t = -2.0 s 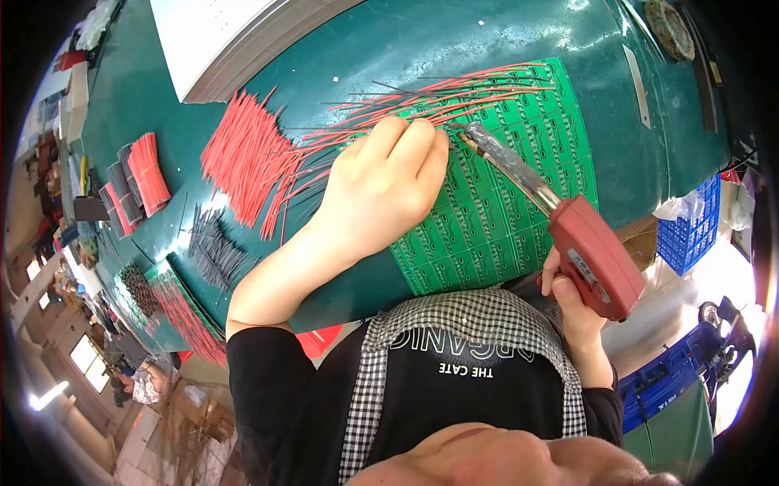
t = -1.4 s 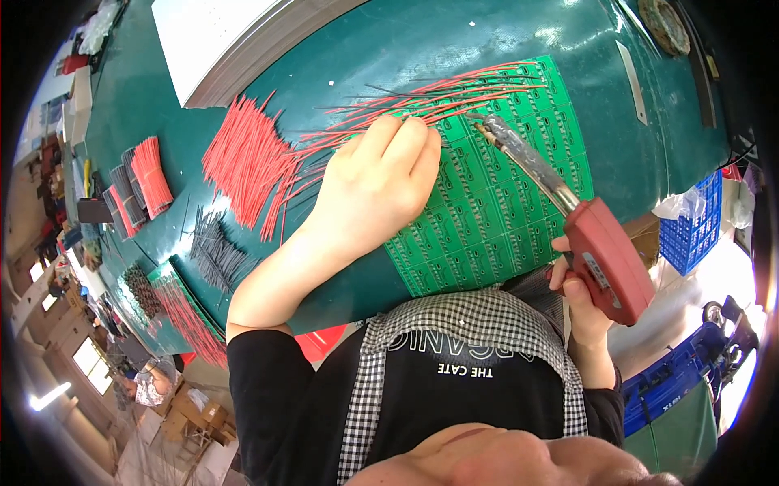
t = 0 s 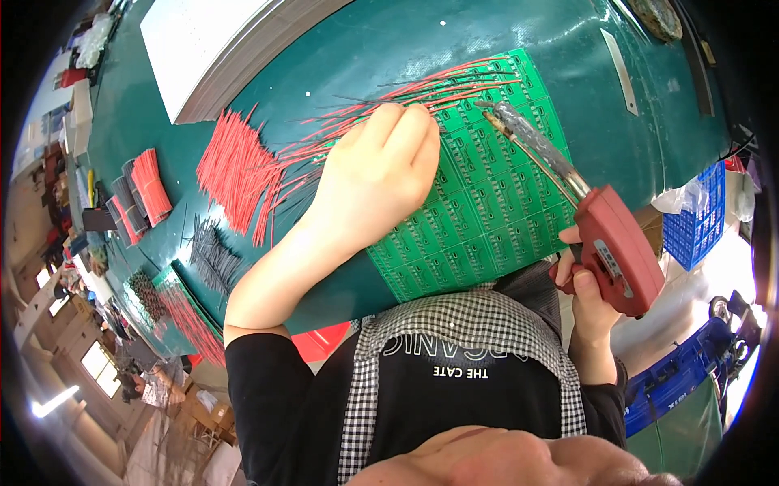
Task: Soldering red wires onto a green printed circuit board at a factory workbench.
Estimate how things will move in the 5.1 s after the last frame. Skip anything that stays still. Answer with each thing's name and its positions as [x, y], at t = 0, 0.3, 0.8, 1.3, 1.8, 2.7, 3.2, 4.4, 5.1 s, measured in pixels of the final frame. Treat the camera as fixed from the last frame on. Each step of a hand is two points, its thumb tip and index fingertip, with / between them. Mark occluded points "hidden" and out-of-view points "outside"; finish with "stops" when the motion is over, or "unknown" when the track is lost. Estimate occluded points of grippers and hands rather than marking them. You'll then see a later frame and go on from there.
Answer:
red soldering gun: [604, 224] [601, 218] [593, 216] [585, 221] [616, 213] [602, 211] [626, 210] [636, 206] [618, 207]
left hand: [413, 148]/[425, 122] [429, 144]/[446, 113] [429, 155]/[451, 121] [427, 155]/[450, 119] [435, 147]/[456, 115] [445, 137]/[465, 106] [458, 127]/[483, 103] [484, 111]/[501, 97] [490, 102]/[509, 89]
right hand: [572, 274]/[583, 210] [572, 272]/[584, 208] [563, 274]/[581, 199] [550, 275]/[578, 205] [590, 265]/[596, 202] [573, 267]/[591, 201] [599, 261]/[605, 201] [611, 254]/[616, 195] [585, 252]/[608, 196]

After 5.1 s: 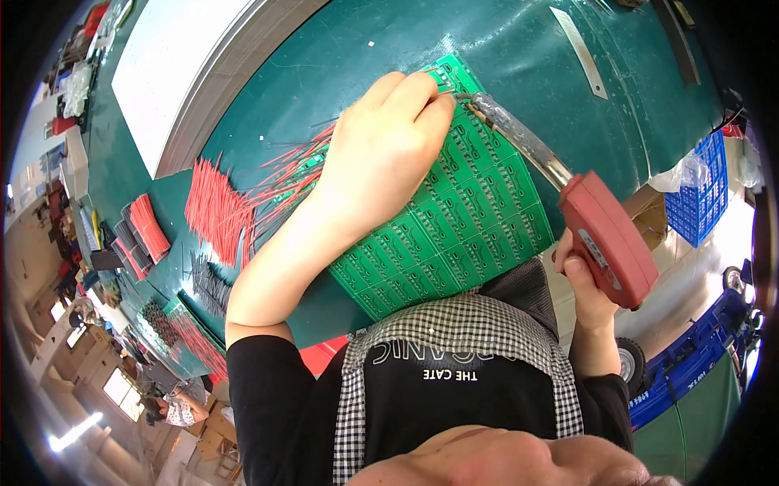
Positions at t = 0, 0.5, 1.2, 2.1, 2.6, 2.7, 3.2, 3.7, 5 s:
red soldering gun: [590, 208] [640, 211] [631, 250] [509, 280] [518, 296] [548, 296] [516, 271] [504, 271] [508, 268]
small bunch of red wires: hidden hidden hidden [397, 336] [339, 314] [258, 275] [256, 264] [254, 260] [257, 253]
left hand: [428, 119]/[445, 103] [374, 145]/[373, 134] [216, 194]/[215, 186] [398, 339]/[414, 334] [350, 300]/[366, 293] [291, 264]/[293, 252] [321, 246]/[317, 231] [318, 244]/[316, 230] [326, 237]/[326, 217]
right hand: [553, 261]/[579, 197] [614, 256]/[620, 207] [594, 292]/[607, 248] [490, 288]/[514, 272] [507, 306]/[520, 288] [505, 315]/[536, 272] [479, 319]/[486, 274] [473, 325]/[487, 270] [474, 322]/[493, 252]

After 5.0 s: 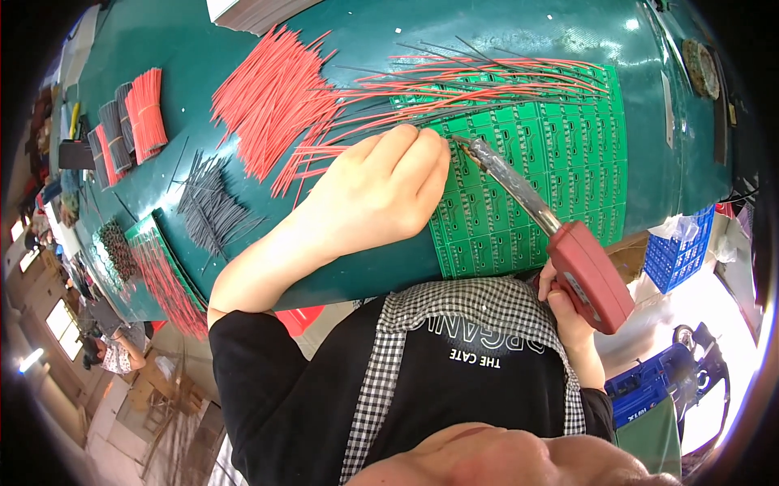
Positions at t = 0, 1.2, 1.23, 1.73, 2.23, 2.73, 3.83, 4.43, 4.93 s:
red soldering gun: [575, 250] [568, 250] [572, 251] [591, 249] [579, 248] [593, 248] [580, 245] [606, 248] [597, 246]
small bunch of red wires: [319, 160] [319, 163] [319, 163] [322, 162] [325, 162] [327, 157] [346, 158] [349, 152] [361, 157]
left hand: [419, 167]/[438, 142] [417, 163]/[436, 145] [417, 163]/[436, 145] [430, 166]/[449, 145] [430, 166]/[455, 142] [431, 164]/[457, 141] [450, 152]/[470, 133] [458, 157]/[483, 131] [464, 156]/[495, 130]
right hand: [537, 295]/[556, 235] [527, 290]/[548, 247] [529, 291]/[552, 244] [563, 294]/[574, 232] [542, 293]/[565, 233] [556, 297]/[577, 226] [545, 288]/[567, 234] [582, 293]/[593, 231] [567, 292]/[586, 223]

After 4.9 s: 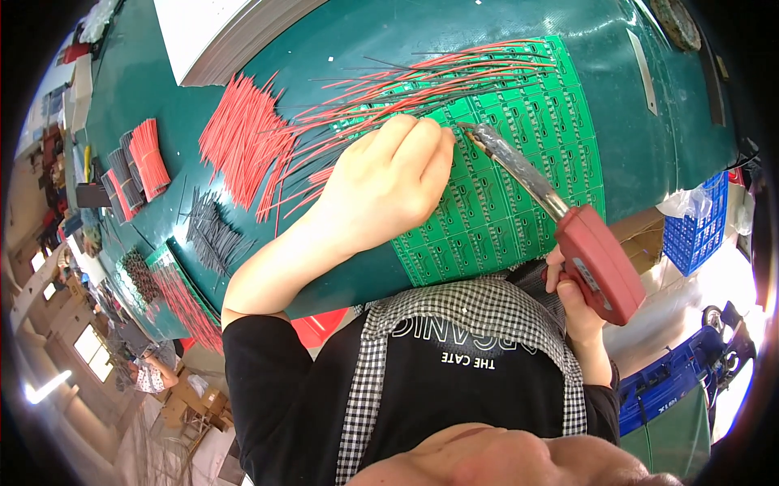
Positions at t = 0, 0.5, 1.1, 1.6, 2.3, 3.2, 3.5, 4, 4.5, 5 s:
red soldering gun: [583, 237] [582, 241] [601, 234] [586, 233] [611, 230] [618, 228] [625, 229] [613, 223] [621, 227] [629, 221]
small bunch of red wires: [319, 181] [320, 182] [330, 185] [331, 183] [339, 182] [343, 178] hidden hidden hidden hidden
left hand: [421, 164]/[444, 133] [421, 161]/[443, 133] [449, 150]/[470, 123] [451, 151]/[470, 122] [461, 143]/[489, 117] [467, 139]/[477, 121] [473, 134]/[491, 114] [489, 130]/[500, 108] [492, 131]/[502, 110] [496, 122]/[523, 105]
right hand: [549, 290]/[572, 214] [541, 289]/[568, 223] [576, 283]/[592, 216] [547, 277]/[577, 218] [586, 274]/[598, 215] [585, 274]/[598, 211] [595, 274]/[608, 212] [585, 268]/[603, 203] [591, 271]/[603, 208] [605, 264]/[615, 206]

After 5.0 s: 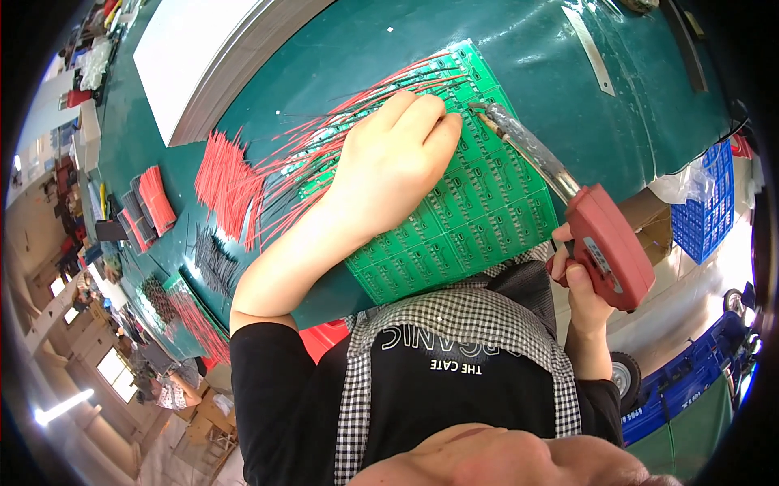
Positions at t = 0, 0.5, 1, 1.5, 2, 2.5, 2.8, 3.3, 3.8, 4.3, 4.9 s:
red soldering gun: [594, 219] [584, 221] [614, 216] [607, 213] [596, 213] [618, 205] [635, 226] [637, 243] [624, 239] [622, 253] [599, 243]
left hand: [431, 140]/[453, 120] [430, 143]/[455, 117] [438, 131]/[456, 113] [460, 114]/[472, 102] [455, 114]/[470, 104] [455, 117]/[463, 100] [425, 141]/[423, 132] [200, 207]/[187, 200] [209, 238]/[204, 230] [217, 240]/[211, 235] [202, 243]/[205, 238]
right hand: [566, 269]/[580, 204] [549, 272]/[576, 203] [583, 265]/[595, 202] [575, 263]/[587, 204] [571, 259]/[586, 200] [590, 256]/[601, 197] [602, 267]/[610, 223] [595, 276]/[616, 238] [586, 278]/[604, 236] [585, 289]/[605, 249] [558, 274]/[574, 243]

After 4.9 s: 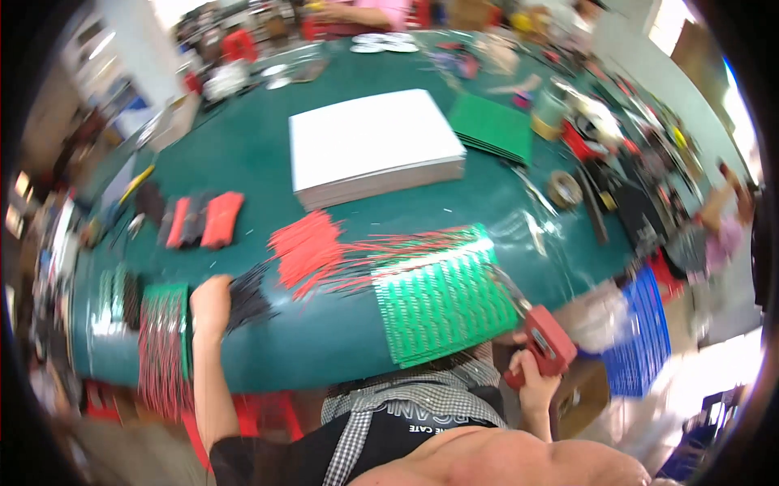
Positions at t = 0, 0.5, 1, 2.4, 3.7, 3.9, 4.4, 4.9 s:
red soldering gun: [542, 326] [546, 313] [548, 316] [466, 307] [484, 343] [485, 345] [489, 351] [480, 356]
small bunch of black wires: hidden [224, 304] hidden [428, 354] [317, 297] stops
left hand: [224, 285]/[227, 285] [223, 300]/[226, 298] [228, 306]/[229, 298] [445, 344]/[451, 353] [368, 305]/[380, 289] [369, 306]/[381, 290] stops
right hand: [519, 353]/[527, 331] [530, 341]/[538, 321] [533, 343]/[538, 327] [477, 329]/[471, 290] [462, 374]/[471, 341] [462, 374]/[469, 345] [466, 383]/[470, 358] [460, 385]/[472, 348]

